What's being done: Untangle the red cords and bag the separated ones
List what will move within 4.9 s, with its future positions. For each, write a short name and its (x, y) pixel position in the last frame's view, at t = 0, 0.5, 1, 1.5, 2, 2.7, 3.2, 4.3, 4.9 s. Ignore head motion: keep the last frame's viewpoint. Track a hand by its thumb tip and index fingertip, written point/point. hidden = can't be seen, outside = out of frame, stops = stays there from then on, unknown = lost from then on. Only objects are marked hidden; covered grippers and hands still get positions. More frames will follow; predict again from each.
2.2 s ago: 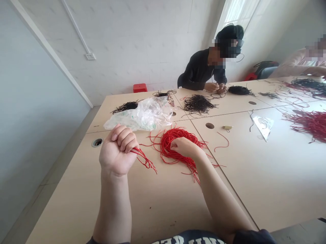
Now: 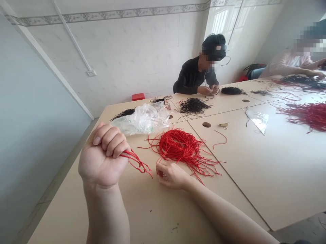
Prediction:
bunch of red cords: (134, 159) (132, 155) (126, 150) (125, 148) (129, 148) (116, 134) (148, 153) (145, 147) (150, 143)
red cord strands: hidden hidden hidden hidden hidden (150, 135) (157, 142) hidden hidden
left hand: (108, 127)/(96, 145) (107, 126)/(97, 142) (100, 126)/(90, 142) (95, 126)/(89, 142) (104, 125)/(95, 140) (133, 121)/(146, 125) (147, 126)/(168, 144) (140, 125)/(152, 119) (148, 123)/(154, 118)
right hand: (163, 177)/(161, 176) (160, 164)/(160, 165) (174, 132)/(176, 139) (183, 126)/(182, 125) (168, 129)/(166, 131) (160, 123)/(155, 124) (162, 131)/(155, 131) (167, 137)/(170, 143) (164, 134)/(170, 141)

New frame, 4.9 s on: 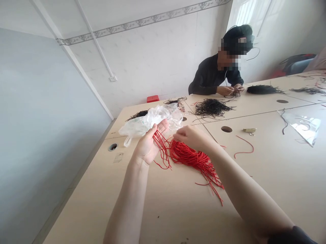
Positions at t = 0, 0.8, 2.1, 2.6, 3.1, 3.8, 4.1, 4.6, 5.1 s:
bunch of red cords: (160, 144) (161, 146) (146, 144) (147, 145) (146, 144) (146, 144) (145, 144) (161, 148) (164, 151)
red cord strands: hidden hidden hidden hidden hidden (177, 140) (191, 118) (179, 140) (178, 143)
left hand: (159, 124)/(166, 118) (163, 127)/(173, 124) (132, 128)/(127, 130) (134, 127)/(128, 129) (133, 126)/(128, 129) (132, 126)/(127, 129) (133, 124)/(129, 127) (168, 132)/(178, 139) (179, 147)/(187, 143)
right hand: (175, 136)/(182, 144) (163, 142)/(162, 144) (177, 154)/(177, 153) (178, 148)/(180, 149) (190, 146)/(188, 149) (178, 139)/(182, 145) (196, 124)/(187, 126) (184, 140)/(182, 143) (184, 133)/(176, 134)

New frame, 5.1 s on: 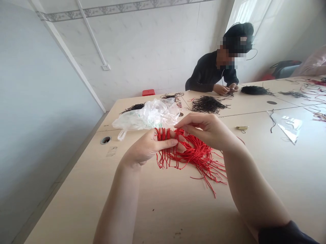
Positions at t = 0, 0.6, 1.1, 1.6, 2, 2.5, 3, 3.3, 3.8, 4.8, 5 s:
bunch of red cords: (163, 146) (162, 145) (167, 149) (163, 147) (167, 146) (160, 142) (155, 141) (159, 139) (162, 139) (134, 136) (134, 134)
left hand: (180, 142)/(187, 137) (179, 139)/(177, 148) (182, 146)/(177, 164) (179, 141)/(188, 137) (179, 136)/(188, 138) (169, 125)/(179, 136) (151, 116)/(159, 112) (160, 118)/(167, 114) (164, 120)/(172, 116) (119, 121)/(120, 109) (122, 119)/(123, 109)
right hand: (185, 127)/(177, 128) (182, 139)/(181, 145) (183, 142)/(191, 151) (187, 123)/(179, 127) (181, 130)/(172, 129) (177, 129)/(175, 136) (178, 142)/(187, 145) (167, 129)/(165, 132) (166, 135)/(166, 138) (182, 150)/(180, 152) (181, 159)/(178, 159)

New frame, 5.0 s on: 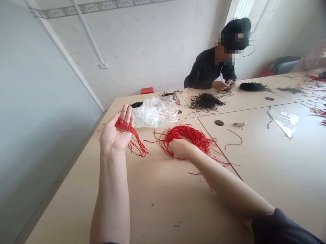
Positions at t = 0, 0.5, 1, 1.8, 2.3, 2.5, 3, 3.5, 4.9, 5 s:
bunch of red cords: (132, 132) (136, 133) (142, 134) (169, 147) (168, 147) (168, 147) (165, 144) (151, 137) (152, 138) (146, 138)
red cord strands: hidden (180, 129) (190, 107) (179, 131) hidden hidden hidden hidden hidden hidden
left hand: (119, 117)/(120, 107) (122, 113)/(125, 102) (133, 112)/(139, 100) (177, 128)/(191, 139) (182, 135)/(192, 140) (182, 138)/(193, 137) (173, 127)/(183, 129) (151, 112)/(160, 112) (145, 118)/(148, 107) (137, 117)/(140, 105)
right hand: (179, 156)/(176, 156) (181, 128)/(182, 132) (196, 106)/(195, 113) (182, 129)/(180, 128) (181, 127)/(179, 128) (181, 125)/(180, 126) (177, 124)/(170, 123) (168, 131)/(168, 135) (165, 139)/(168, 145) (167, 144)/(170, 149)

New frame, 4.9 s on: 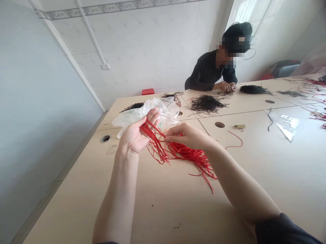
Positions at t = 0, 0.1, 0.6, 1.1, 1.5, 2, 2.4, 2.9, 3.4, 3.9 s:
bunch of red cords: (154, 138) (148, 138) (142, 133) (142, 133) (143, 134) (162, 141) (168, 144) (167, 144) (160, 138) (157, 137)
left hand: (147, 119)/(151, 108) (140, 117)/(143, 106) (132, 113)/(133, 102) (133, 113)/(137, 101) (135, 113)/(137, 101) (170, 126)/(181, 127) (172, 123)/(187, 134) (181, 136)/(188, 131) (169, 124)/(175, 123) (163, 119)/(170, 117)
right hand: (167, 139)/(169, 145) (169, 145)/(172, 150) (182, 158)/(178, 157) (180, 156)/(177, 158) (182, 128)/(181, 129) (188, 125)/(188, 127) (184, 128)/(175, 127) (181, 126)/(173, 125) (181, 127)/(180, 134) (178, 138)/(184, 141)

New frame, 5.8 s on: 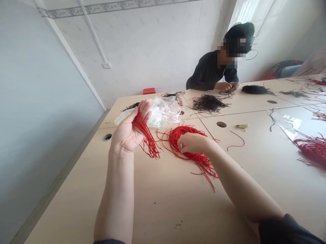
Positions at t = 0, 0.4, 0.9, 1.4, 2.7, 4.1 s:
bunch of red cords: (146, 133) (146, 133) (148, 134) (171, 141) (173, 144) (175, 145)
left hand: (134, 109)/(137, 97) (132, 113)/(138, 98) (142, 111)/(148, 101) (178, 122)/(190, 127) (190, 143)/(194, 139) (189, 136)/(195, 136)
right hand: (184, 149)/(184, 151) (178, 159)/(176, 159) (193, 128)/(195, 128) (190, 121)/(191, 120) (180, 128)/(189, 136) (181, 119)/(192, 129)

